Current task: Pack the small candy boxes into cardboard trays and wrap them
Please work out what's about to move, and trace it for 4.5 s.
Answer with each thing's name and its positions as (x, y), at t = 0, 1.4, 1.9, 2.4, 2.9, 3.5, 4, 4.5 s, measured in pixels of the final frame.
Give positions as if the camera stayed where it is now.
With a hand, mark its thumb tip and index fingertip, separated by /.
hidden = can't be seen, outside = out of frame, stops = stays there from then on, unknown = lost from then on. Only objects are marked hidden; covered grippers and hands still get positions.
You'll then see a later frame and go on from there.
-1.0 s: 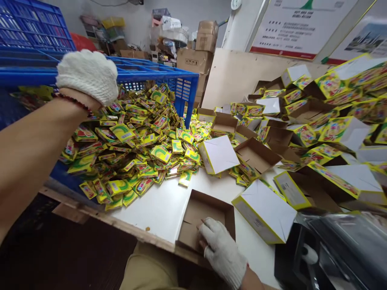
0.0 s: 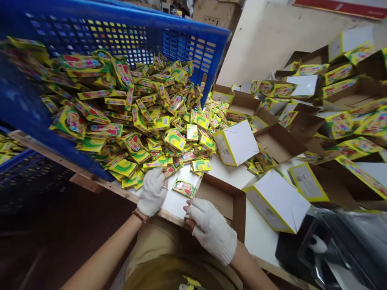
small stack of yellow-green candy boxes: (184, 188) (169, 195) (173, 198) (175, 182) (164, 194) (222, 207) (203, 218) (206, 216)
yellow-green candy box: hidden (154, 189) (149, 183) (132, 222) stops
yellow-green candy box: hidden (165, 174) (165, 174) (165, 174) (165, 174) (165, 174) (165, 174) (175, 171)
left hand: (165, 182)/(168, 173) (152, 193)/(153, 179) (148, 185)/(148, 179) unknown
right hand: (192, 219)/(183, 210) (171, 196)/(171, 190) (178, 200)/(175, 195) (167, 184)/(174, 175) (169, 208)/(168, 181) (215, 200)/(217, 202) (197, 209)/(200, 210) (199, 186)/(197, 179)

